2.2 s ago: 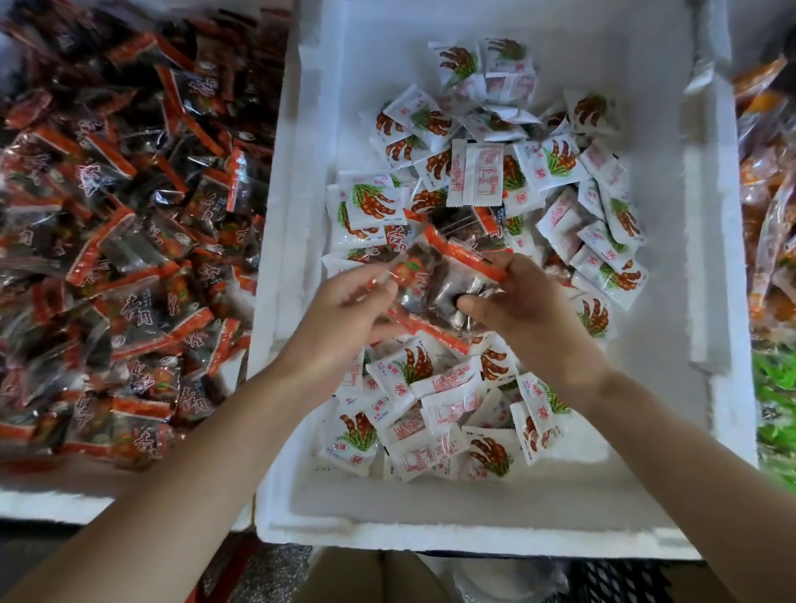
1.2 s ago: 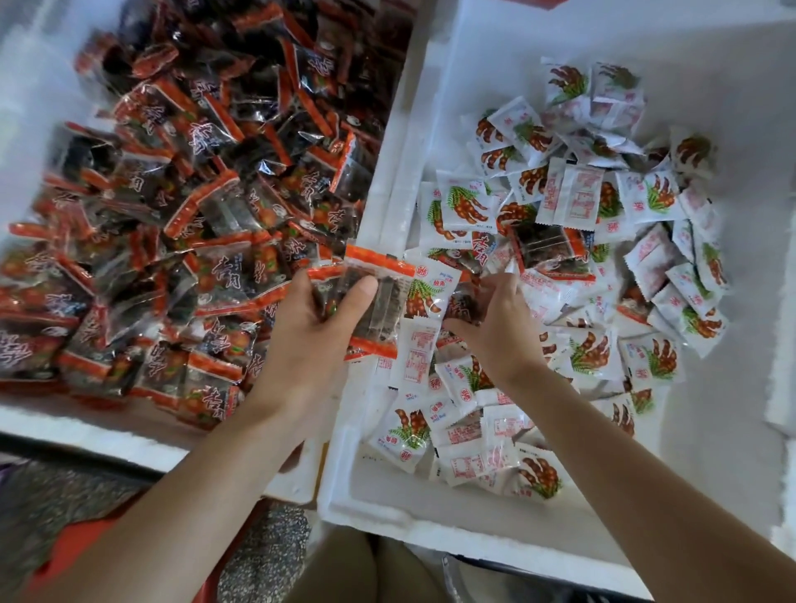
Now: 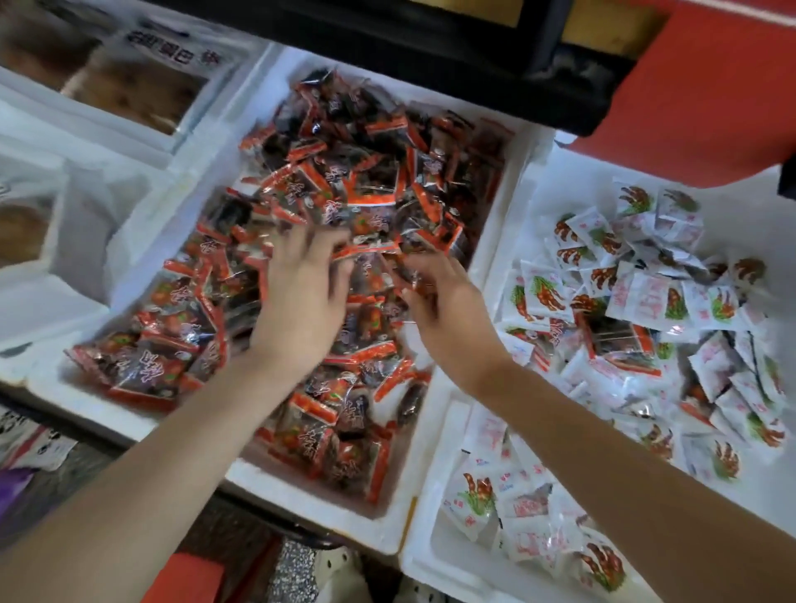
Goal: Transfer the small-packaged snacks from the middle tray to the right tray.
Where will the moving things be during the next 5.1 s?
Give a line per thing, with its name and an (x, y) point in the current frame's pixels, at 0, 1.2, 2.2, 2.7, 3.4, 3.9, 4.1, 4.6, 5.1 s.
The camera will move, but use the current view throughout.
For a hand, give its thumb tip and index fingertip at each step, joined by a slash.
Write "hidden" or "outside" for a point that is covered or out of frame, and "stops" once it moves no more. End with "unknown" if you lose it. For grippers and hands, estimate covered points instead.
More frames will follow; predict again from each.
dark snack packet with orange edges: (618, 342) (638, 354) (628, 378) (572, 370) (488, 349) (541, 368) (561, 368) (548, 383) (558, 388)
dark snack packet with orange edges: (694, 410) (694, 410) (732, 392) hidden hidden hidden hidden hidden hidden
dark snack packet with orange edges: hidden hidden (667, 353) (667, 353) (667, 353) (667, 353) (644, 350) (706, 398) (735, 425)
left hand: (354, 265)/(353, 242) (639, 359)/(639, 351) (649, 370)/(654, 378) (611, 363)/(610, 352) (516, 336)/(513, 324) (573, 369)/(566, 347) (586, 400)/(578, 363) (567, 417)/(547, 360) (585, 422)/(570, 384)
right hand: (426, 296)/(416, 267) (686, 495)/(681, 446) (779, 400)/(780, 403) (664, 395)/(652, 376) (560, 309)/(539, 283) (643, 378)/(663, 327) (608, 363)/(645, 311) (687, 399)/(718, 398) (716, 428)/(743, 434)

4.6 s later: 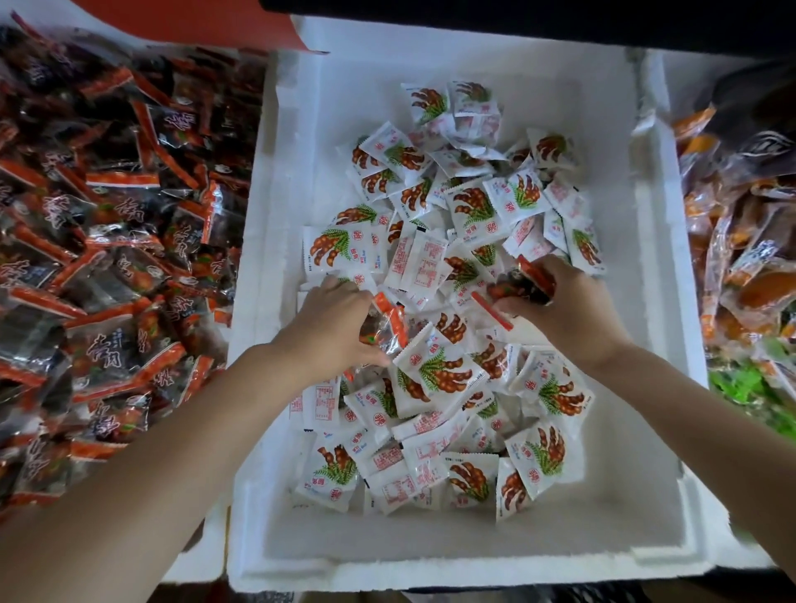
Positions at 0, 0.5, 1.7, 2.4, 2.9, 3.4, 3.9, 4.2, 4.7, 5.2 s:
dark snack packet with orange edges: (382, 326) (379, 330) (331, 349) (342, 335) (332, 331) (322, 341) outside outside outside outside
dark snack packet with orange edges: (516, 290) (527, 310) (263, 321) (275, 309) (268, 306) (253, 318) outside outside outside outside
pile of small white snack packets: (448, 292) (448, 292) (454, 295) (451, 301) (450, 295) (447, 302) (432, 280) stops
left hand: (397, 355)/(372, 303) (401, 357)/(381, 323) (326, 332)/(304, 304) (336, 318)/(315, 289) (327, 310)/(313, 286) (316, 325)/(296, 297) outside outside outside outside
right hand: (498, 297)/(523, 286) (508, 320)/(531, 316) (406, 434)/(367, 390) (487, 216)/(528, 174) (392, 358)/(386, 291) (499, 279)/(486, 240) (83, 422)/(34, 359) (97, 320)/(32, 271) (82, 350)/(1, 303) (42, 368)/outside

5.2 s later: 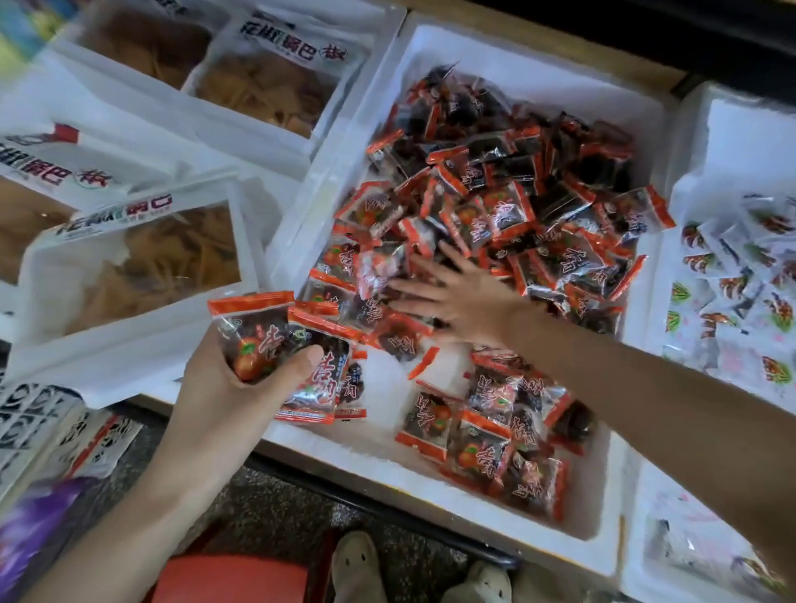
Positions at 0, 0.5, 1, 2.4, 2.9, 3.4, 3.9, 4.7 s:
dark snack packet with orange edges: (318, 368) (339, 386) (426, 313) hidden hidden hidden hidden hidden
dark snack packet with orange edges: (255, 337) (283, 356) (392, 300) hidden hidden hidden hidden hidden
large white bag of rice crackers: (147, 276) (147, 276) (147, 276) (134, 206) (171, 277) (136, 270) hidden hidden
pile of small white snack packets: (734, 361) (734, 361) (734, 361) (734, 361) (734, 361) (734, 361) (734, 361) (761, 381)
left hand: (315, 350)/(290, 325) (341, 364)/(322, 337) (421, 277)/(417, 289) outside (47, 257)/(47, 265) (217, 330)/(221, 282) (680, 529)/(671, 467) (749, 575)/(769, 495)
right hand: (423, 336)/(388, 295) (494, 324)/(477, 290) (452, 345)/(465, 298) (176, 266)/(189, 277) (189, 325)/(193, 335) (361, 376)/(355, 360) outside (760, 585)/(757, 492)

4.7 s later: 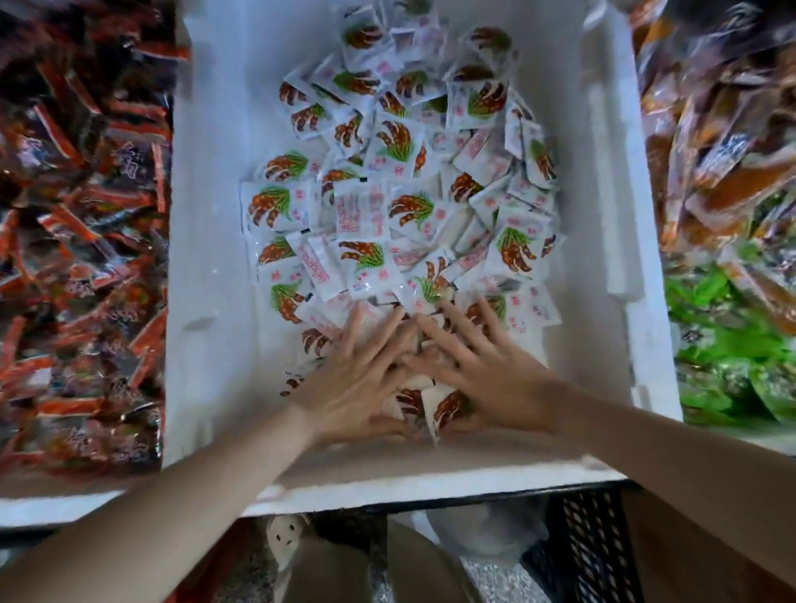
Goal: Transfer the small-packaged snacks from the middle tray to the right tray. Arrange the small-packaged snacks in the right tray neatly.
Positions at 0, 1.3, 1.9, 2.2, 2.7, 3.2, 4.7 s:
pile of small white snack packets: (404, 224) (414, 112) (416, 120) stops
small white tamarind snack packet: hidden (302, 398) (301, 421) (300, 377) (237, 431) (22, 449) (284, 402)
small white tamarind snack packet: hidden (368, 408) (360, 426) (376, 353) (334, 415) (285, 394) (351, 390)
left hand: (417, 421)/(429, 336) (372, 253)/(374, 235) (309, 397)/(320, 392) (303, 361)/(283, 356) (301, 390)/(285, 374) (138, 381)/(121, 370) (303, 377)/(307, 352)
right hand: (445, 421)/(406, 341) (449, 227)/(435, 173) (370, 418)/(373, 396) (393, 342)/(394, 344) (317, 428)/(318, 401) (291, 390)/(299, 374) (349, 372)/(353, 374)

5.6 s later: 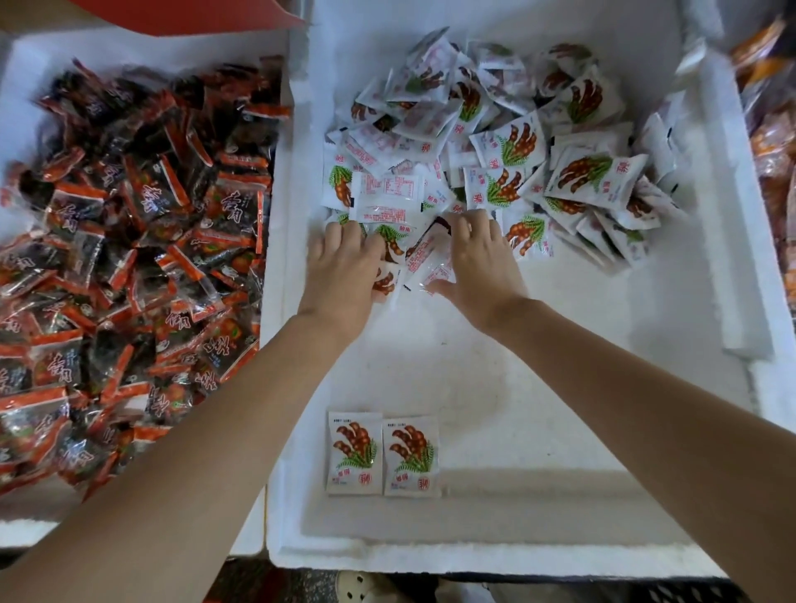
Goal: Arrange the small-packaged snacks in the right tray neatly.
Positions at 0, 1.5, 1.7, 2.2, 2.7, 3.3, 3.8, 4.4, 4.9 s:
small white tamarind snack packet: hidden (467, 266) (481, 323) (479, 455) (464, 459) (459, 465) stops
small white tamarind snack packet: (430, 259) (424, 330) (410, 341) (413, 374) (415, 379) (517, 381) (538, 413) (523, 455) (524, 456)
small white tamarind snack packet: (383, 281) (377, 321) (362, 333) (366, 367) (366, 370) (430, 405) (448, 386) (469, 410) (603, 405)
left hand: (381, 282)/(374, 240) (412, 338)/(388, 305) (399, 354)/(378, 326) (404, 383)/(385, 358) (403, 389)/(385, 360) (456, 411)/(447, 383) (462, 381)/(461, 364) (474, 422)/(472, 394) (541, 440)/(552, 392)
right hand: (428, 278)/(449, 209) (455, 268)/(468, 241) (474, 325)/(487, 308) (473, 427)/(474, 431) (456, 406)/(453, 389) (527, 396)/(543, 380) (541, 398)/(555, 401) (518, 416)/(524, 382) (596, 389)/(600, 386)

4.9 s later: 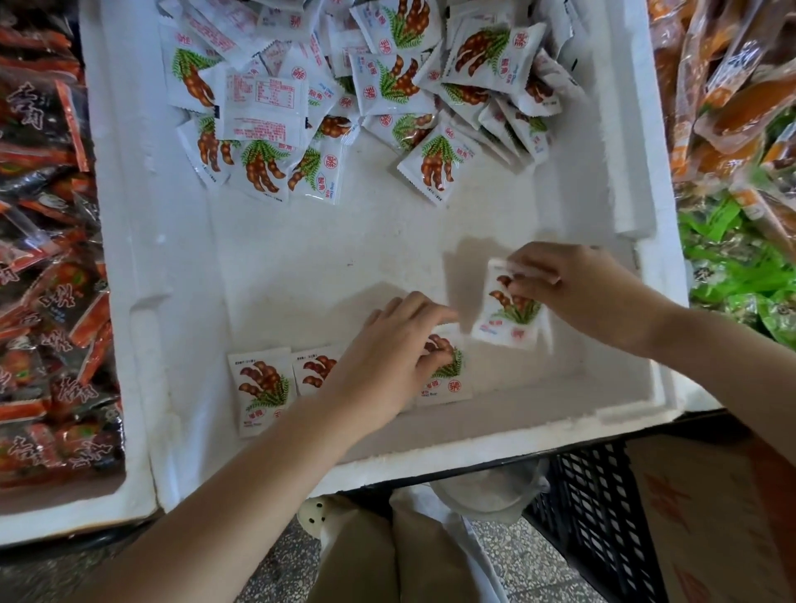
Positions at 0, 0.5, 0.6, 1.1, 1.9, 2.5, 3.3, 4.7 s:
small white tamarind snack packet: (511, 305) (498, 355) stops
small white tamarind snack packet: (438, 162) (438, 162) (438, 162) (435, 171) (503, 232) (551, 347) hidden (534, 366)
small white tamarind snack packet: (262, 107) (262, 107) (262, 107) (258, 103) (321, 207) (458, 323) (446, 308) (420, 292)
small white tamarind snack packet: hidden hidden hidden hidden (337, 188) (337, 188) (337, 188) (316, 195)
left hand: (454, 348)/(463, 300) (445, 361)/(469, 310) (447, 365)/(469, 317) (327, 163)/(319, 102) (336, 214)/(339, 192) (470, 306)/(467, 297) (424, 309)/(416, 308) (307, 269)/(293, 250)
right hand: (504, 290)/(507, 286) (485, 335)/(482, 324) (485, 341)/(480, 324) (414, 199)/(419, 113) (478, 222)/(506, 208) (549, 314)/(533, 316) (459, 293)/(457, 296) (326, 210)/(327, 146)

